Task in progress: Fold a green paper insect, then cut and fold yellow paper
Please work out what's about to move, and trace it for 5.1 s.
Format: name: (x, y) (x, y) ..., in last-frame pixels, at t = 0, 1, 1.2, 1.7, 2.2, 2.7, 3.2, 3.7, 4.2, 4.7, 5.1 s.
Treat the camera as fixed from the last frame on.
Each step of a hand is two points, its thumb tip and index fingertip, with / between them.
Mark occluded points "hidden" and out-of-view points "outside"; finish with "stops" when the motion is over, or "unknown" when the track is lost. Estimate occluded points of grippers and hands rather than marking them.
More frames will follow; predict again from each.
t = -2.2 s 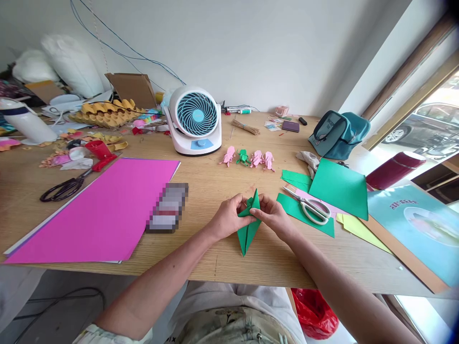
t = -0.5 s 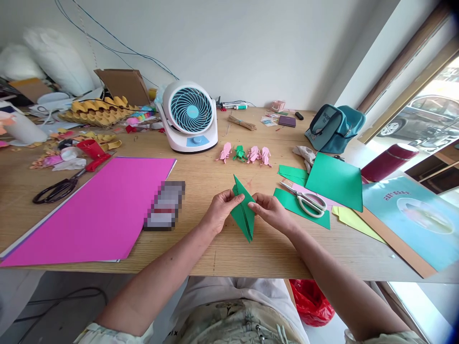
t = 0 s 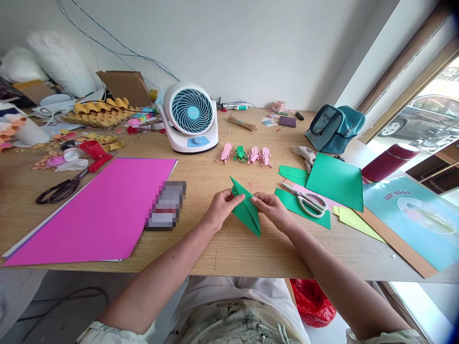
folded green origami paper: (245, 207) (256, 211) (257, 210) (258, 211) (254, 214) (255, 214) (253, 215) (253, 219) (254, 219) (258, 210) (258, 210)
left hand: (249, 196)/(245, 200) (243, 198)/(249, 198) (240, 205)/(256, 204) (244, 211)/(255, 205) (252, 207)/(247, 207) (254, 211)/(255, 211) (252, 210)/(244, 211) (252, 218)/(247, 213) (255, 217)/(242, 216) (251, 211)/(238, 215) (256, 210)/(246, 212)
right hand: (251, 199)/(252, 208) (256, 193)/(256, 197) (258, 192)/(258, 196) (257, 194)/(257, 197) (253, 197)/(256, 202) (254, 197)/(256, 203) (253, 200)/(253, 203) (253, 204)/(249, 210) (246, 208)/(249, 209) (254, 198)/(260, 208) (253, 198)/(260, 207)

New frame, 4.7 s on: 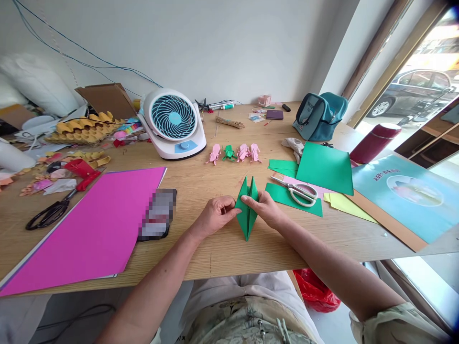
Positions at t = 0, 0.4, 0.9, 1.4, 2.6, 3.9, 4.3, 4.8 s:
folded green origami paper: (247, 208) (247, 208) (242, 219) (240, 225) (248, 194) (238, 208) (230, 220) (247, 234)
left hand: (241, 210)/(228, 216) (244, 209)/(236, 212) (237, 200)/(234, 202) (232, 193)/(230, 205) (258, 215)/(248, 214) (246, 207)/(241, 204) (238, 222)/(240, 217) (247, 239)/(254, 223)
right hand: (241, 197)/(249, 206) (239, 197)/(249, 205) (232, 211)/(239, 213) (230, 218)/(233, 217) (248, 185)/(250, 194) (243, 191)/(237, 193) (246, 198)/(245, 192) (258, 225)/(256, 227)

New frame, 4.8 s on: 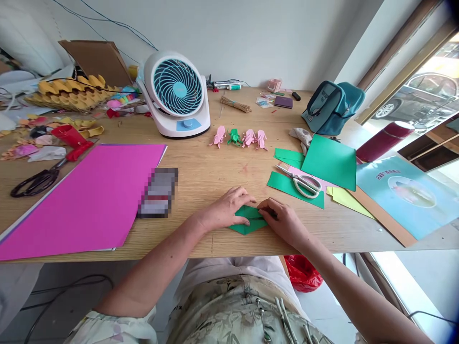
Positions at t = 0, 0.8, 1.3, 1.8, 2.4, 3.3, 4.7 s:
left hand: (249, 224)/(257, 209) (243, 228)/(251, 225) (245, 229)/(252, 224) (246, 230)/(250, 228) (247, 231)/(249, 230) (244, 226)/(250, 225) (251, 222)/(250, 225)
right hand: (261, 211)/(258, 213) (263, 228)/(260, 227) (264, 227)/(259, 226) (263, 227)/(260, 230) (263, 227)/(260, 232) (262, 224)/(258, 227) (271, 222)/(266, 224)

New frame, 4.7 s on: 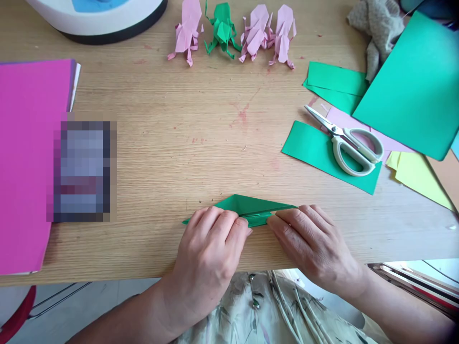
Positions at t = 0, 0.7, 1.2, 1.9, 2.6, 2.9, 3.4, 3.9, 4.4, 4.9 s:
left hand: (245, 229)/(244, 231) (244, 221)/(245, 220) (241, 219)/(246, 226) (244, 217)/(242, 231) (243, 215)/(243, 231) (244, 216)/(244, 230) (244, 216)/(246, 227) (245, 217)/(244, 228) (254, 215)/(245, 229) (254, 215)/(247, 224)
right hand: (281, 230)/(270, 227) (279, 219)/(265, 219) (277, 214)/(273, 226) (271, 216)/(269, 225) (286, 217)/(277, 225) (283, 212)/(279, 221) (290, 210)/(288, 219) (283, 221)/(277, 225) (283, 216)/(282, 228) (280, 216)/(284, 225)

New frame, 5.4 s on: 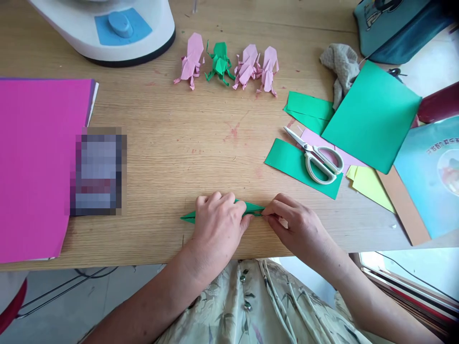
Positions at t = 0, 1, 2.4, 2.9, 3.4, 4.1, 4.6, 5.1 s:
folded green origami paper: (245, 207) (245, 208) (228, 210) (227, 209) (226, 208) (217, 213) stops
left hand: (245, 215)/(238, 221) (242, 213)/(239, 223) (223, 224)/(224, 227) (219, 219)/(219, 225) (218, 219)/(217, 221) (200, 236)/(214, 228) (200, 239)/(215, 226) (201, 244)/(216, 229)
right hand: (272, 213)/(268, 222) (264, 213)/(270, 221) (237, 224)/(241, 220) (235, 221)/(234, 223) (230, 217)/(234, 221) stops

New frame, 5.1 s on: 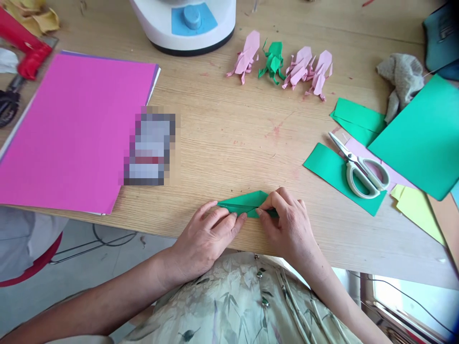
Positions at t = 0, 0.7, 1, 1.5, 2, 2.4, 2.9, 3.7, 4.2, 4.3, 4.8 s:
folded green origami paper: (249, 204) (250, 204) (252, 204) (254, 202) (257, 204) (260, 204) (266, 204) (271, 210) (270, 209) (270, 210) (275, 211)
left hand: (233, 230)/(249, 218) (238, 230)/(248, 217) (238, 231)/(252, 214) (239, 226)/(256, 211) (237, 233)/(248, 216) (236, 233)/(248, 217) (250, 239)/(260, 211) (260, 217)/(260, 217) (258, 215)/(263, 207) (257, 215)/(263, 210) (265, 216)/(263, 213)
right hand: (261, 210)/(264, 214) (261, 212)/(263, 216) (270, 216)/(269, 218) (270, 215)/(262, 212) (279, 234)/(260, 215) (277, 234)/(260, 215) (288, 236)/(273, 219) (305, 215)/(298, 204) (283, 210)/(277, 209) stops

